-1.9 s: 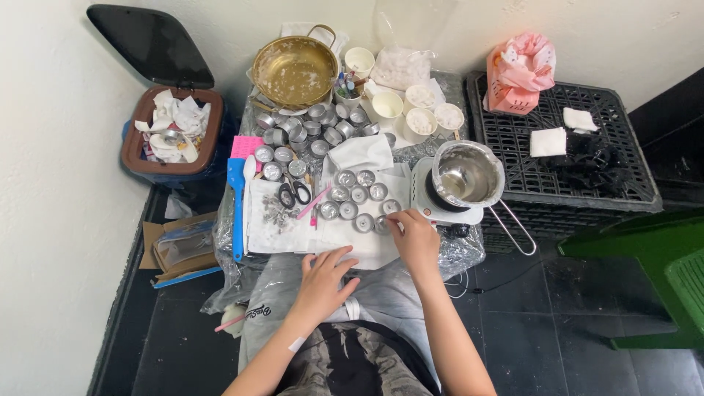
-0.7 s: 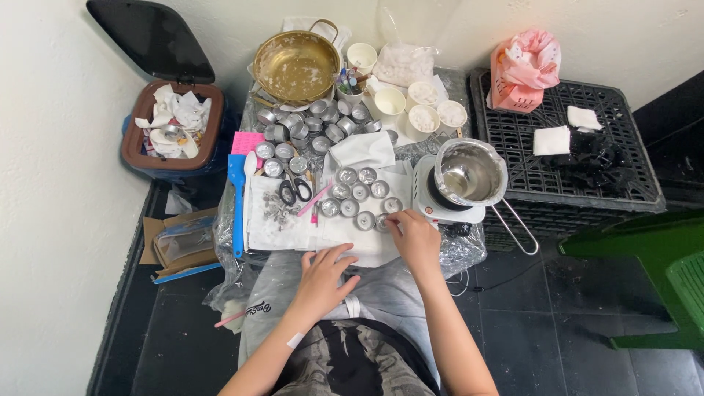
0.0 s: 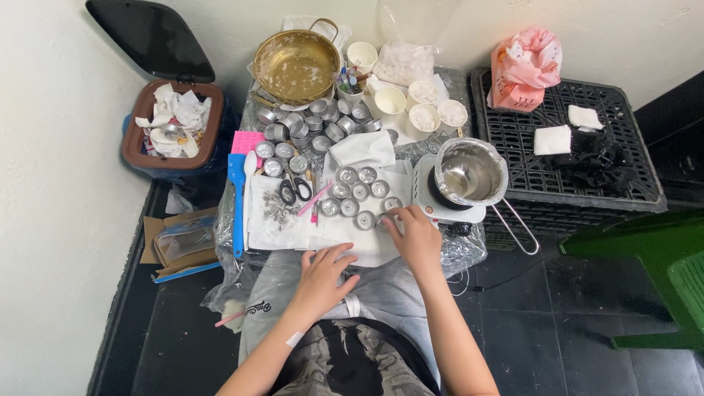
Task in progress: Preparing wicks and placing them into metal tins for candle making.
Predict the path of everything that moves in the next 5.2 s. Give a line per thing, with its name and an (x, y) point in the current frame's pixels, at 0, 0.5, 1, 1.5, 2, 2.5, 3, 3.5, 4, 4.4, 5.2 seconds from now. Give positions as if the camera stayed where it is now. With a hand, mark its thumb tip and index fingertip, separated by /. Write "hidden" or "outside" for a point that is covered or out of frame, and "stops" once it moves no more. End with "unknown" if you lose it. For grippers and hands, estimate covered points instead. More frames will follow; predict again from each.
short wick with metal tab: hidden hidden hidden hidden hidden hidden hidden hidden (286, 207) (324, 221) (352, 253)
left hand: (356, 279)/(354, 261) (275, 225)/(269, 206) (268, 218)/(265, 215) (272, 219)/(268, 213) (274, 219)/(268, 215) (271, 221)/(267, 216) (274, 221)/(268, 217) (273, 220)/(267, 218) (281, 217)/(276, 201) (317, 228)/(315, 220) (348, 254)/(343, 251)
right hand: (385, 222)/(392, 216) (377, 234)/(383, 223) (365, 244)/(366, 232) (283, 224)/(278, 209) (282, 213)/(278, 210) (279, 212)/(278, 210) (281, 211)/(280, 210) (278, 216)/(279, 206) (293, 208)/(290, 206) (333, 223)/(325, 218) (355, 261)/(357, 250)

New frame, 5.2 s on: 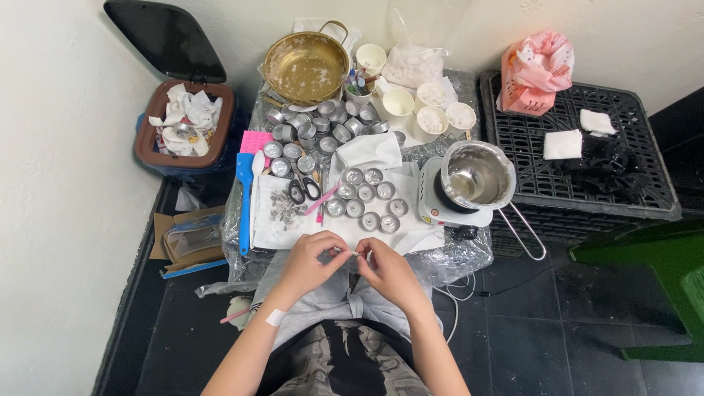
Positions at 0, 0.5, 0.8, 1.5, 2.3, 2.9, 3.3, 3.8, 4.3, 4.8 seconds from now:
short wick with metal tab: (354, 253) (379, 188) stops
short wick with metal tab: hidden hidden hidden hidden hidden hidden hidden (300, 208) (360, 248) (359, 256)
left hand: (350, 254)/(345, 251) (379, 193)/(377, 188) (386, 189)/(388, 188) (384, 188)/(383, 188) (382, 187)/(380, 187) (300, 184)/(299, 182) (289, 214)/(286, 208) (303, 211)/(297, 209) (355, 255)/(352, 251) (352, 256)/(350, 254)
right hand: (357, 261)/(359, 250) (382, 249)/(392, 224) (379, 267)/(385, 245) (383, 267)/(385, 249) (381, 267)/(383, 251) (380, 266)/(380, 252) (361, 271)/(360, 257) (360, 272)/(359, 258) (366, 251)/(370, 243) (368, 262)/(367, 254)

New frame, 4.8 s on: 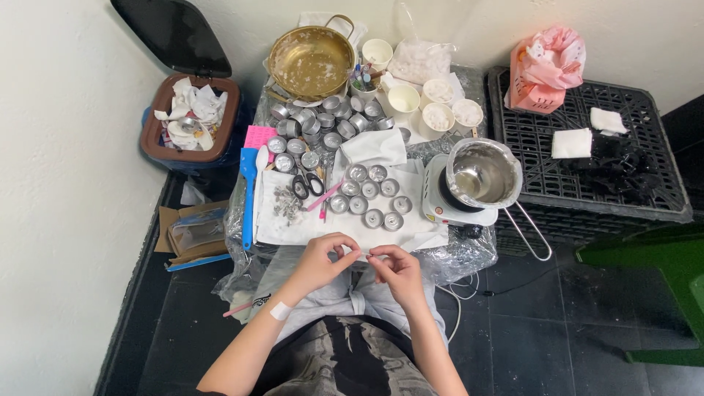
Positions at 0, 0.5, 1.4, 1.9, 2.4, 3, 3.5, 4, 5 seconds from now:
short wick with metal tab: (364, 255) (332, 212) (342, 201) (344, 201) (343, 203) stops
short wick with metal tab: hidden hidden hidden hidden hidden hidden hidden (291, 215) (357, 253)
left hand: (357, 255)/(355, 252) (333, 218)/(329, 215) (335, 200)/(335, 202) (339, 200)/(340, 201) (343, 205)/(340, 200) (275, 216)/(276, 209) (282, 217)/(282, 216) (297, 220)/(287, 217) (347, 259)/(352, 250)
right hand: (373, 261)/(372, 253) (374, 253)/(375, 241) (368, 263)/(368, 252) (368, 263)/(368, 253) (367, 263)/(368, 254) (360, 263)/(360, 255) (358, 264)/(356, 255) (357, 265)/(355, 258) (366, 256)/(363, 252)

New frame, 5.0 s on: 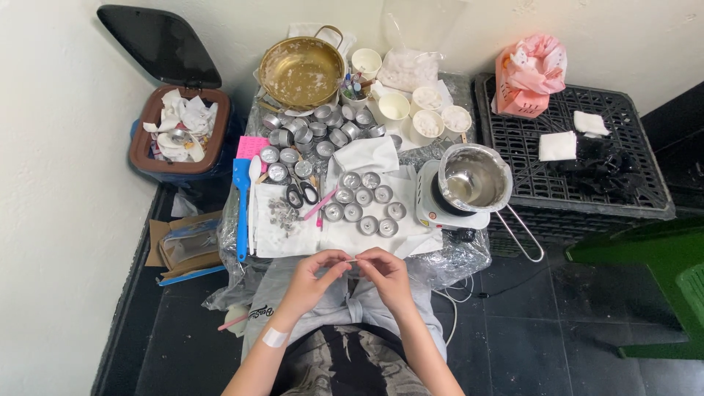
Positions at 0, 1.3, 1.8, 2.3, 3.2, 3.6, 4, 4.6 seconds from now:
short wick with metal tab: (353, 261) (343, 191) (343, 191) (343, 198) stops
left hand: (344, 267)/(348, 259) (324, 265)/(324, 251) (324, 265)/(324, 251) (309, 256)/(307, 242) (274, 223)/(269, 225) (269, 222)/(266, 226) (268, 214)/(266, 215) (252, 201)/(251, 201)
right hand: (362, 264)/(359, 260) (348, 197)/(346, 194) (346, 197)/(345, 193) (350, 193)/(350, 183) (343, 244)/(343, 243) (291, 253)/(286, 240) (286, 246)/(280, 230) (285, 248)/(278, 232)

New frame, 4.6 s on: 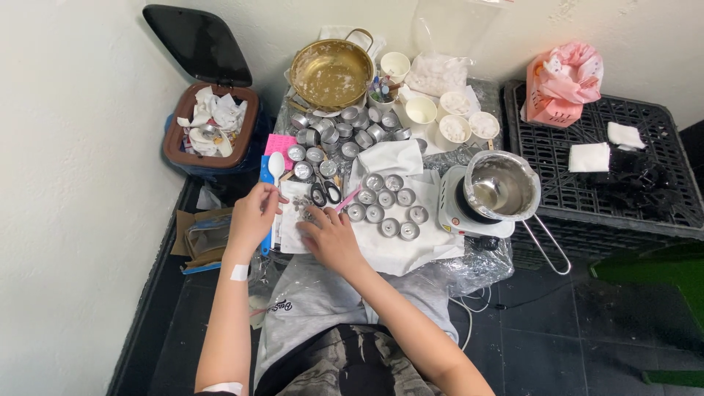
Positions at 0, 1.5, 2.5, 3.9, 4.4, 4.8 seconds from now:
short wick with metal tab: (278, 197) (377, 238) (394, 180) stops
left hand: (277, 194)/(277, 194) (360, 255)/(360, 237) (344, 262)/(340, 244) (306, 232)/(302, 221) (310, 236)/(308, 229) (308, 238)/(306, 234)
right hand: (306, 241)/(300, 225) (380, 240)/(381, 236) (398, 183)/(397, 181) (330, 227)/(327, 214) (322, 234)/(324, 227) (321, 231)/(324, 228)

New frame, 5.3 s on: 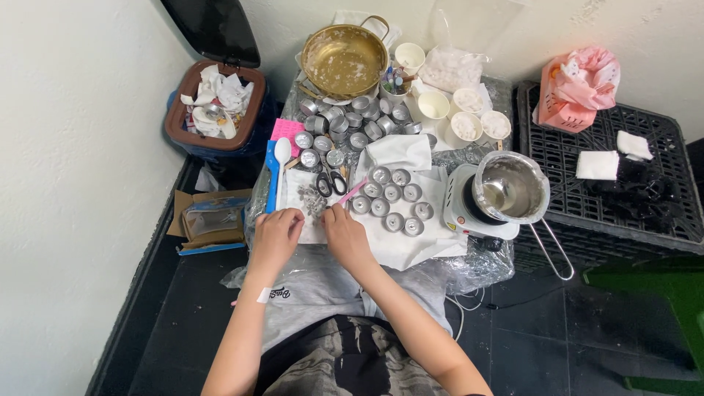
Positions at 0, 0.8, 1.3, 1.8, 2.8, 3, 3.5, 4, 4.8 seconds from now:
short white wick: (301, 220) (338, 227) (537, 191) hidden hidden hidden hidden hidden hidden
small metal wick tab: hidden hidden hidden hidden hidden hidden hidden (317, 213) (348, 205)
left hand: (302, 222)/(300, 220) (331, 232)/(327, 217) (311, 228)/(312, 215) (305, 220)/(306, 218) (308, 228)/(294, 232) (307, 232)/(293, 222) (306, 234)/(303, 223) (301, 228)/(297, 228) (305, 240)/(300, 237)
right hand: (328, 226)/(326, 220) (342, 233)/(343, 229) (537, 200)/(536, 195) (348, 231)/(344, 221) (316, 224)/(313, 217) (317, 226)/(308, 218) (316, 222)/(314, 216) (322, 217)/(319, 212) (353, 206)/(348, 200)

